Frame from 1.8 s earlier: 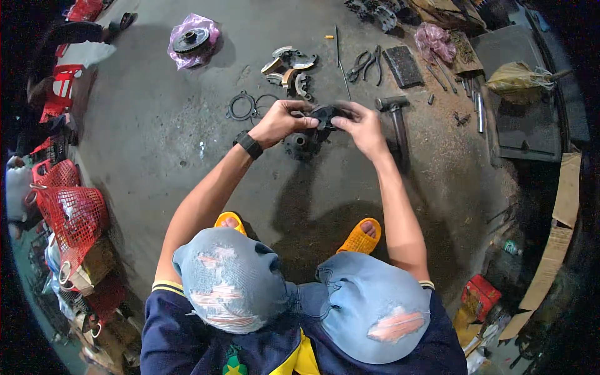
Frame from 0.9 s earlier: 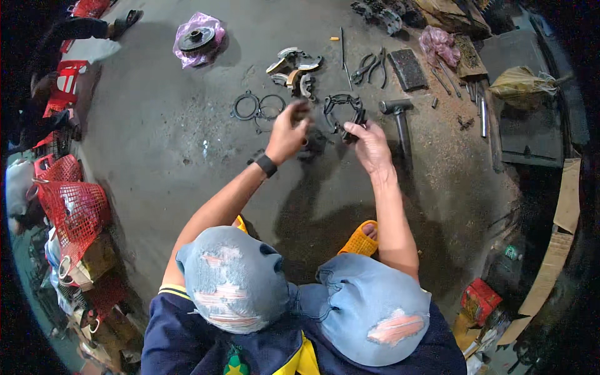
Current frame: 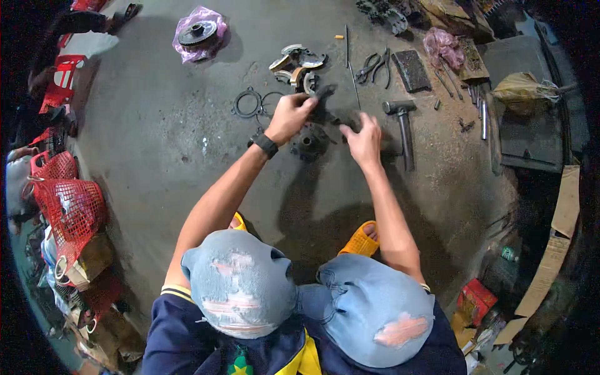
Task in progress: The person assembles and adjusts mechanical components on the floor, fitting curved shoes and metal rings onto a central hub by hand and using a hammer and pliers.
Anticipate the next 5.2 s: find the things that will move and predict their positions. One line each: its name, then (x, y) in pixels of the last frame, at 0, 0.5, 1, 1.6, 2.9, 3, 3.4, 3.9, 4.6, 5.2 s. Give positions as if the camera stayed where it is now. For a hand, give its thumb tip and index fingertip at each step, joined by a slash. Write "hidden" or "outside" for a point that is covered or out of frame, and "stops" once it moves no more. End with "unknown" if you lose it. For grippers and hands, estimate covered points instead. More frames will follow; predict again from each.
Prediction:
black curved clutch shoe: (321, 98) (340, 107) (322, 125) (311, 119) (213, 136) stops
black curved clutch shoe: (330, 116) (348, 100) (346, 120) (336, 120) (322, 96) (318, 99) (300, 112) (312, 129) (336, 118) (322, 136)
black curved clutch shoe: (350, 125) (347, 130) (346, 137) (340, 132) (332, 122) (331, 125) (314, 103) (312, 111) (314, 125) (301, 112)
left hand: (316, 99)/(314, 104) (333, 112)/(333, 110) (333, 129)/(328, 121) (316, 118)/(313, 116) (316, 106)/(317, 93) (314, 105)/(318, 97) (311, 119)/(306, 118) (304, 122)/(311, 115) (322, 128)/(318, 121) (319, 133)/(322, 130)
right hand: (343, 128)/(356, 118) (348, 103)/(344, 102) (337, 124)/(342, 125) (338, 109)/(342, 110) (332, 106)/(329, 106) (331, 109)/(329, 110) (288, 141)/(288, 135) (318, 110)/(315, 111) (327, 123)/(332, 119) (332, 122)/(330, 126)

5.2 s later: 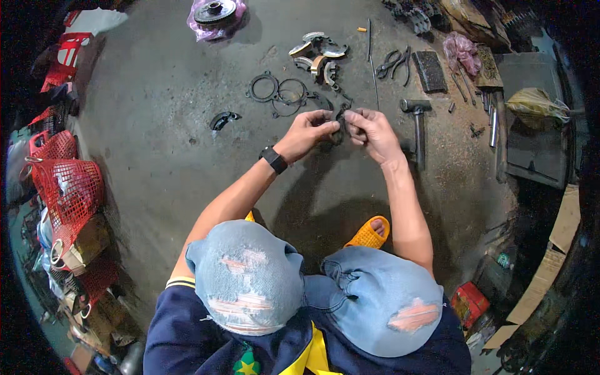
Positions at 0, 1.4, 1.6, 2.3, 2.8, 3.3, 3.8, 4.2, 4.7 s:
round dark clutch hub plate: (326, 141) (326, 141) (326, 141) (326, 141) (326, 141) (326, 141) (326, 141) (323, 132) (314, 139)
black curved clutch shoe: (224, 119) (224, 119) (224, 119) (282, 111) (331, 108) (434, 15) hidden hidden hidden
black curved clutch shoe: (339, 127) (244, 121) (206, 127) (272, 118) (328, 114) (433, 13) hidden hidden hidden
black curved clutch shoe: (321, 100) (254, 130) (206, 134) (269, 124) (324, 120) (427, 22) hidden hidden hidden
thin black metal ring: (292, 91) (382, 93) (386, 97) (293, 99) (300, 101) stops
left hand: (337, 123)/(339, 120) (246, 113)/(256, 109) (217, 130)/(210, 118) (226, 123)/(229, 109) (312, 119)/(331, 104) (318, 99)/(328, 66) (283, 136)/(284, 114) (318, 154)/(326, 144) (310, 144)/(309, 139)
right hand: (353, 113)/(350, 118) (396, 89)/(405, 83) (391, 94)/(402, 91) (289, 104)/(293, 94) (317, 130)/(315, 104) (432, 8)/(427, 8) (371, 61)/(368, 56) (355, 137)/(358, 128) (325, 154)/(325, 149)

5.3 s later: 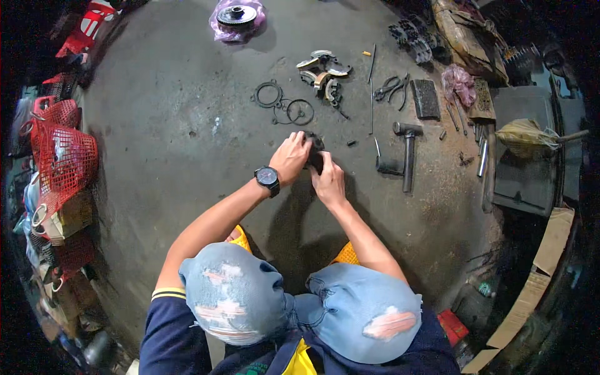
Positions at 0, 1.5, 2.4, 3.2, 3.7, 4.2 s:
round dark clutch hub plate: (312, 147) (300, 146) (301, 141) stops
silver curved clutch shoe: (339, 70) (340, 72) (311, 169) (309, 167) (307, 164) (308, 160)
left hand: (303, 157)/(309, 144) (296, 153)/(295, 149) (299, 148)/(299, 138) (299, 148)/(298, 141) stops
right hand: (314, 168)/(320, 157) (347, 83)/(349, 69) (315, 178)/(315, 155) (312, 176)/(316, 154) (309, 172)/(313, 151) (312, 164)/(317, 154)

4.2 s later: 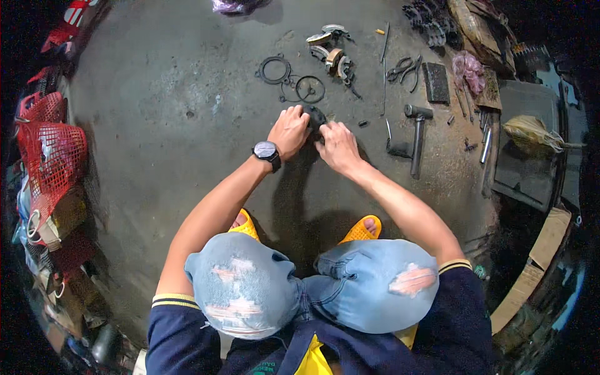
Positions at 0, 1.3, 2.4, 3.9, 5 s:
round dark clutch hub plate: (312, 121) (307, 125) (313, 127) (304, 135) (303, 136)
silver curved clutch shoe: (319, 141) (273, 129) stops
silver curved clutch shoe: (336, 31) (358, 117) (325, 139) (325, 162) (325, 162)
silver curved clutch shoe: (319, 38) (319, 38) (319, 38) (322, 136) (335, 108)
left hand: (309, 129)/(306, 121) (339, 116)/(342, 120) (309, 133)/(306, 124) (300, 143)/(300, 136) (302, 142)/(299, 132)
right hand: (320, 143)/(325, 133) (355, 122)/(352, 112) (325, 142)/(329, 124) (323, 144)/(322, 121) (343, 120)/(338, 111)

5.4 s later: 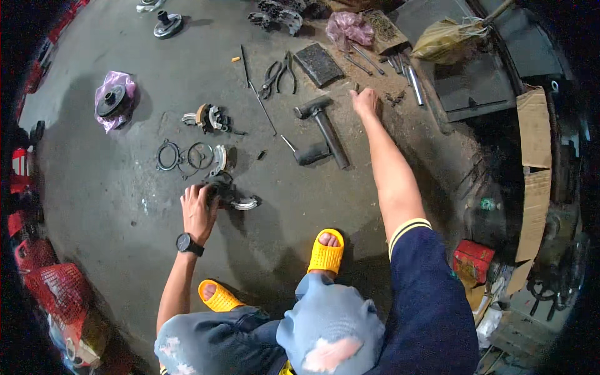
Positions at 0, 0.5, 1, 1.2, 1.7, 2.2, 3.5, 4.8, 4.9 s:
black-headed hammer: (322, 123) (322, 123) (324, 112) (330, 111) (225, 191) (209, 201) (345, 136) (265, 177) (271, 185)
small metal socket: (357, 89) (342, 115) (155, 194) (179, 201) (205, 197) (200, 199) (193, 207) (223, 203) (224, 199)
left hand: (216, 199)/(210, 188) (225, 194)/(222, 177) (164, 193)/(158, 181) (189, 199)/(182, 190) (213, 198)/(207, 187) (210, 199)/(206, 191) (203, 208)/(197, 196) (230, 207)/(227, 193) (231, 204)/(226, 190)
right hand: (351, 90)/(362, 93) (331, 117)/(337, 112) (320, 114)/(334, 103) (324, 115)/(333, 105) (231, 202)/(231, 189) (213, 212)/(201, 189) (343, 141)/(349, 129) (264, 175)/(266, 172) (272, 184)/(272, 181)

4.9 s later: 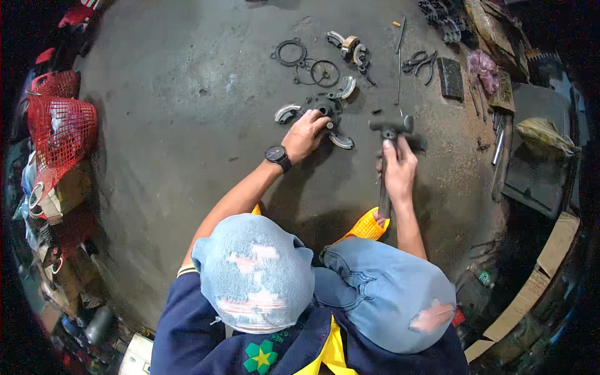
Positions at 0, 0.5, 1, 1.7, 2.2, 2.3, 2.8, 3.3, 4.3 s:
black-headed hammer: (389, 142) (450, 137) (367, 103) (445, 125) (440, 137) stops
round dark clutch hub plate: (324, 112) (324, 112) (324, 112) (324, 112) (324, 112) (324, 112) (324, 133) (327, 117) (324, 118)
silver curved clutch shoe: (286, 113) (286, 113) (286, 113) (286, 113) (286, 113) (286, 113) (283, 131) (313, 109) (311, 106)
silver curved clutch shoe: (348, 88) (348, 88) (348, 88) (348, 88) (348, 88) (348, 88) (348, 88) (339, 118) (341, 113)
small metal socket: (330, 125) (329, 94) (333, 94) (319, 112) (409, 115) (456, 117) (446, 106) stops
left hand: (324, 134)/(331, 119) (325, 100)/(325, 88) (330, 101)/(332, 89) (320, 119)/(319, 107) (354, 126)/(357, 109) (333, 116)/(334, 98) (318, 141)/(324, 127) (328, 126)/(325, 100) (313, 148)/(301, 115)
right hand: (387, 142)/(384, 140) (444, 136)/(446, 135) (364, 115)/(372, 98) (438, 128)/(450, 119) (408, 121)/(408, 114) (451, 118)/(453, 115) (370, 115)/(372, 109) (346, 139)/(357, 115) (356, 123)/(357, 107)

